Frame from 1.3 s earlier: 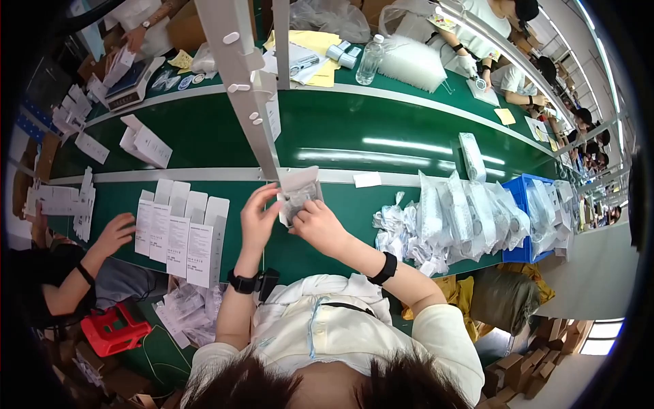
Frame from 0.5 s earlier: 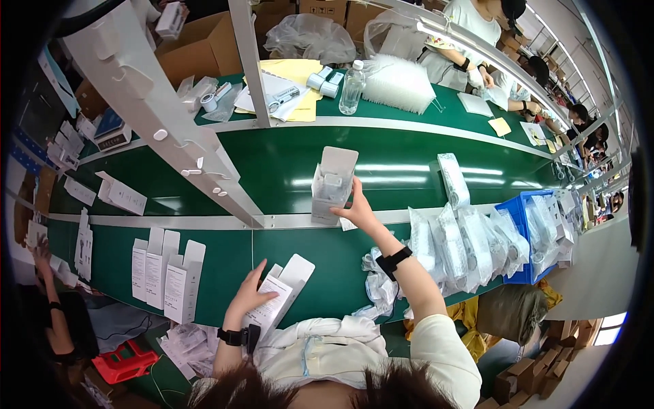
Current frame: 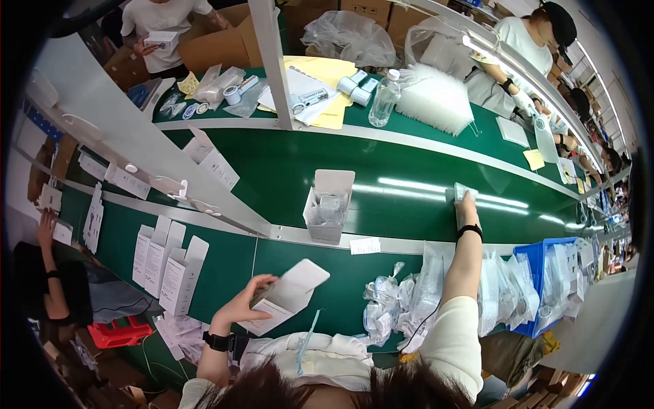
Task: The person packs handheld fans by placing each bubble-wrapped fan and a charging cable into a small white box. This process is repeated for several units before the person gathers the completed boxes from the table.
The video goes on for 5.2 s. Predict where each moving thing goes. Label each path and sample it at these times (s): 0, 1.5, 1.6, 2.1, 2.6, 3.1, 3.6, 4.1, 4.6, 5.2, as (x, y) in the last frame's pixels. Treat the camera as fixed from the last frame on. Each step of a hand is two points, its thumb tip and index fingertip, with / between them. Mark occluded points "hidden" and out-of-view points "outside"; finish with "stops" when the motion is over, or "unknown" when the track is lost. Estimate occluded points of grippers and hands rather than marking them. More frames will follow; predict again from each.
small white box: (284, 299) (284, 293) (283, 295) (284, 294) (280, 291) (343, 188) (245, 187) stops
small white box: (181, 278) (181, 278) (181, 278) (181, 278) (181, 278) (229, 300) (252, 308) (317, 263) (292, 264) (290, 284)
bubble-wrapped fan: (465, 201) (278, 311) (277, 311) (277, 300) (278, 292) (342, 180) (349, 176) stops
bubble-wrapped fan: (419, 280) (419, 280) (419, 280) (419, 280) (419, 280) (419, 280) (422, 267) (424, 283) (295, 298) (279, 300)
bagged charging cable: hidden (374, 274) (372, 276) (292, 302) (279, 304) (339, 184) hidden hidden hidden hidden
left hand: (272, 316)/(270, 279) (286, 306)/(267, 279) (285, 301)/(276, 284) (278, 280)/(272, 276) (223, 273)/(198, 253) (236, 314)/(229, 290) (250, 308)/(247, 278) (312, 288)/(312, 257) (305, 287)/(277, 273) (288, 293)/(282, 285)
right hand: (454, 202)/(464, 186) (374, 275)/(371, 262) (374, 276)/(372, 265) (307, 305)/(308, 297) (296, 306)/(300, 278) (335, 206)/(372, 169) (410, 261)/(425, 246) (429, 266)/(454, 232) (306, 283)/(305, 269) (399, 272)/(403, 263)

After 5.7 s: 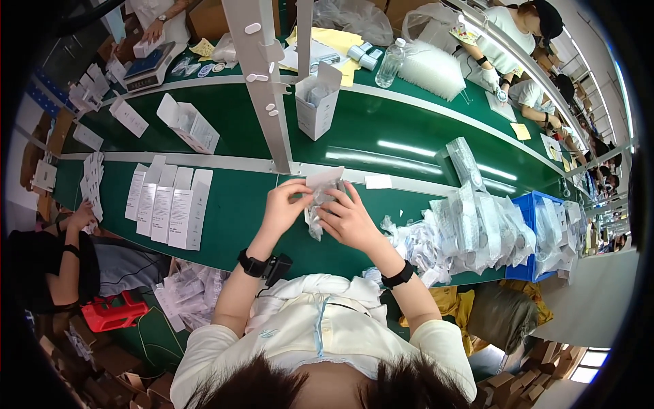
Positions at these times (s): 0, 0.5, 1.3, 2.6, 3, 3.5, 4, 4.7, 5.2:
small white box: (323, 194) (357, 165) (206, 96) stops
small white box: (188, 212) (212, 219) (303, 223) (344, 195) (327, 200) (323, 201) (315, 199) (278, 206) (290, 186)
small white box: hidden hidden (150, 201) (150, 201) (150, 201) (150, 201) (150, 201) (150, 201) (184, 210)
small white box: hidden hidden (137, 192) (137, 192) (137, 192) (137, 192) (137, 192) (137, 192) (161, 208)
bubble-wrapped fan: (323, 191) (354, 168) (315, 106) (315, 106) (315, 106) hidden hidden hidden hidden
bubble-wrapped fan: (463, 164) (463, 164) (433, 153) (349, 202) (327, 207) (319, 209) (306, 200) (254, 210) (277, 182)
bagged charging cable: (317, 220) (347, 185) hidden hidden hidden hidden hidden hidden hidden
bagged charging cable: hidden hidden hidden hidden (393, 225) (366, 201) (368, 191) (322, 202) (340, 202)
left hand: (309, 201)/(306, 191) (215, 241)/(205, 208) (293, 246)/(289, 211) (335, 225)/(311, 204) (319, 218)/(314, 205) (320, 212)/(313, 207) (315, 205)/(307, 202) (314, 201)/(309, 198) (180, 197)/(165, 186)
right hand: (327, 221)/(320, 210) (339, 200)/(369, 154) (426, 169)/(437, 142) (364, 211)/(374, 191) (389, 226)/(391, 222) (371, 211)/(379, 195) (359, 195)/(368, 182) (329, 223)/(322, 210) (329, 216)/(335, 189)

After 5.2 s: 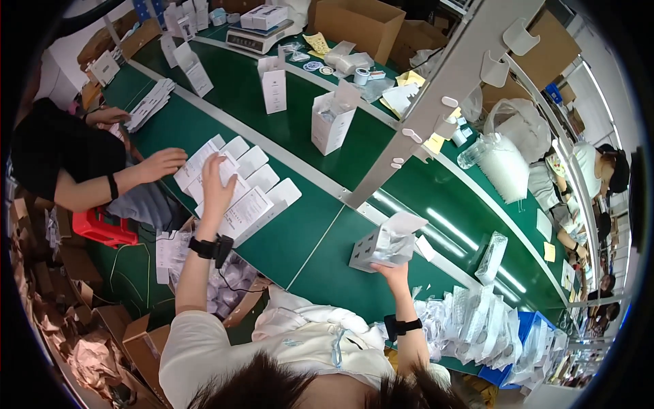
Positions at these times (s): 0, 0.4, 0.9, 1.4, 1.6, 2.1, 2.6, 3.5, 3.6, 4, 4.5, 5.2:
small white box: (386, 243) (460, 184) (397, 151) stops
small white box: (255, 212) (256, 224) (333, 256) (377, 265) (408, 257) (412, 248) (412, 256) (386, 261) (391, 262) (388, 261) (386, 259) (377, 254)
small white box: (235, 191) (224, 209) (294, 241) (306, 246) stops
small white box: (213, 177) (216, 184) (276, 219) (290, 229) stops
small white box: (196, 164) (203, 169) (253, 213) (259, 217) stops
bubble-wrapped fan: (391, 243) (466, 184) (486, 193) (486, 193) (486, 193) (486, 193) hidden hidden hidden hidden hidden hidden
bubble-wrapped fan: (492, 258) (492, 258) (492, 258) (492, 258) (482, 240) (473, 235) (440, 264) (390, 266) (393, 267) (389, 263) (385, 259) (376, 258)
bagged charging cable: hidden hidden hidden hidden hidden hidden hidden (427, 268) (415, 263) (395, 250) (370, 264) (363, 264)
left hand: (241, 179)/(232, 162) (213, 176)/(194, 161) (289, 232)/(275, 208) (360, 271)/(347, 226) (377, 277)/(386, 233) (383, 274)/(391, 241) (377, 277)/(380, 251) (359, 277)/(363, 247) (363, 277)/(367, 248) (367, 270)/(372, 250) (368, 249)/(366, 240) (308, 245)/(313, 221)
right hand: (372, 264)/(386, 241) (428, 192)/(459, 188) (341, 246)/(369, 231) (369, 278)/(380, 251) (448, 239)/(465, 228) (476, 233)/(492, 227) (405, 266)/(418, 252) (452, 268)/(447, 268) (434, 255)/(435, 255) (394, 255)/(403, 243) (384, 274)/(380, 266) (364, 273)/(389, 243)

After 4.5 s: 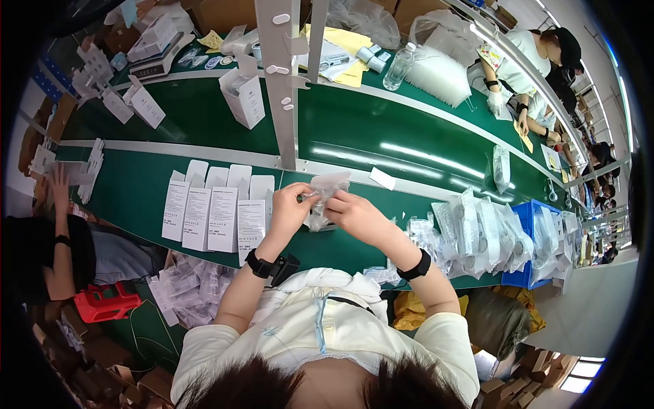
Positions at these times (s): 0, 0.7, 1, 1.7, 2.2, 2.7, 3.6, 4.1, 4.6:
small white box: (327, 201) (315, 203) (379, 129) (206, 97) stops
small white box: (253, 223) (265, 224) (288, 234) (358, 186) (339, 201) (333, 197) (329, 187) (341, 183) (349, 180)
bubble-wrapped fan: (324, 201) (322, 206) (375, 127) (375, 112) (375, 112) (375, 112) (375, 112) hidden hidden
bubble-wrapped fan: hidden (448, 224) (448, 224) (456, 214) (372, 170) (368, 182) (337, 192) (350, 188) (354, 187)
bagged charging cable: (320, 215) (318, 218) (371, 141) hidden hidden hidden hidden hidden hidden
bagged charging cable: hidden hidden hidden hidden hidden hidden (405, 223) (381, 213) (371, 202)
left hand: (315, 201)/(309, 193) (266, 223)/(259, 198) (286, 229)/(274, 201) (343, 219)/(344, 184) (344, 209)/(325, 175) (348, 216)/(327, 184) (319, 226)/(313, 191) (334, 219)/(332, 197) (338, 207)/(342, 192)
right hand: (340, 219)/(330, 212) (325, 226)/(335, 187) (363, 157)/(386, 130) (454, 228)/(470, 217) (396, 197)/(395, 175) (363, 190)/(367, 176) (405, 219)/(409, 209) (383, 218)/(387, 208) (376, 212)/(374, 194)

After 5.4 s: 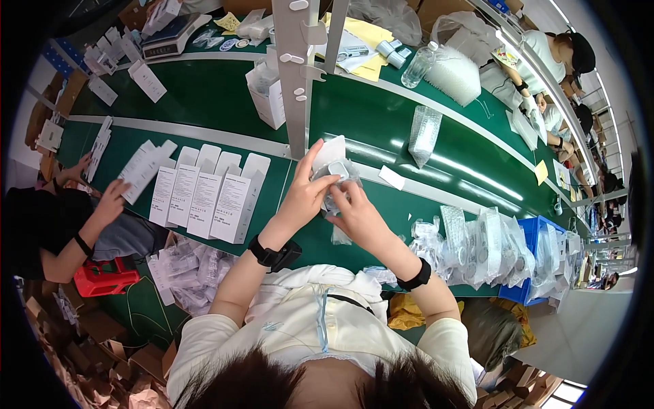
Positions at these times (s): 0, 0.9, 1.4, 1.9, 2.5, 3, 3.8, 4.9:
small white box: (333, 174) (382, 149) (432, 105) stops
small white box: (237, 201) (270, 202) (294, 218) (313, 201) (330, 202) (348, 203) (332, 205) (383, 156)
small white box: (206, 198) (206, 198) (206, 198) (206, 198) (206, 198) (206, 198) (206, 198) (284, 222)
bubble-wrapped fan: (338, 182) (391, 154) (441, 104) stops
bubble-wrapped fan: (424, 135) (424, 135) (424, 135) (379, 112) (447, 171) (359, 211) (334, 216) (398, 152)
bagged charging cable: hidden hidden hidden hidden hidden hidden (348, 207) (352, 174)
left hand: (329, 184)/(339, 180) (271, 223)/(265, 190) (295, 222)/(291, 196) (305, 231)/(304, 186) (363, 212)/(350, 184) (332, 225)/(313, 198) (319, 196)/(316, 191) (284, 239)/(274, 197)
right hand: (333, 213)/(337, 199) (359, 191)/(395, 173) (436, 141)/(460, 143) (372, 120)/(391, 109) (410, 179)/(444, 182) (392, 204)/(397, 186) (366, 214)/(371, 204) (352, 192)/(375, 155)

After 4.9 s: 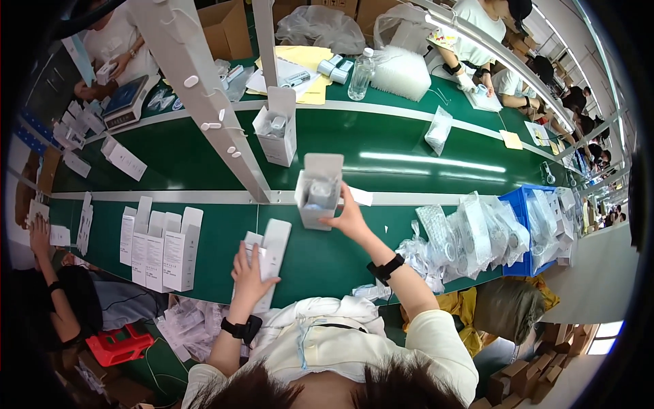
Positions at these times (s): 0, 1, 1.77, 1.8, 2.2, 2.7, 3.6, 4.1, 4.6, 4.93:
small white box: (319, 192) (286, 163) stops
small white box: (264, 266) (303, 247) (326, 208) (327, 206) (303, 217) (303, 232) (308, 237) (305, 233) (309, 236) (318, 239)
bubble-wrapped fan: (320, 191) (286, 161) (286, 161) (286, 161) (286, 161) (286, 161) hidden hidden hidden hidden
bubble-wrapped fan: (438, 131) (400, 150) (412, 175) (404, 180) (315, 231) (306, 248) (300, 242) (299, 236) (302, 235) (311, 235)
bagged charging cable: (316, 206) (317, 170) hidden hidden hidden hidden hidden hidden hidden hidden
bagged charging cable: hidden hidden hidden hidden hidden (418, 235) (355, 229) (306, 240) (311, 251) (323, 257)
small white card: (360, 196) (360, 196) (360, 196) (360, 196) (360, 196) (360, 196) (360, 196) (360, 196) (314, 182) (295, 176)
left hand: (270, 281)/(250, 244) (302, 274)/(293, 230) (332, 238)/(307, 208) (332, 238)/(307, 208) (315, 247)/(284, 225) (306, 259)/(283, 231) (301, 240)/(295, 236) (289, 227)/(288, 222) (290, 175)/(276, 166) (310, 193)/(306, 179)
right hand: (321, 223)/(334, 181) (400, 174)/(396, 164) (407, 174)/(437, 153) (400, 179)/(434, 159) (323, 239)/(321, 219) (417, 236)/(423, 226) (354, 237)/(358, 225) (312, 264)/(301, 251) (312, 272)/(312, 247) (315, 257)/(325, 221)

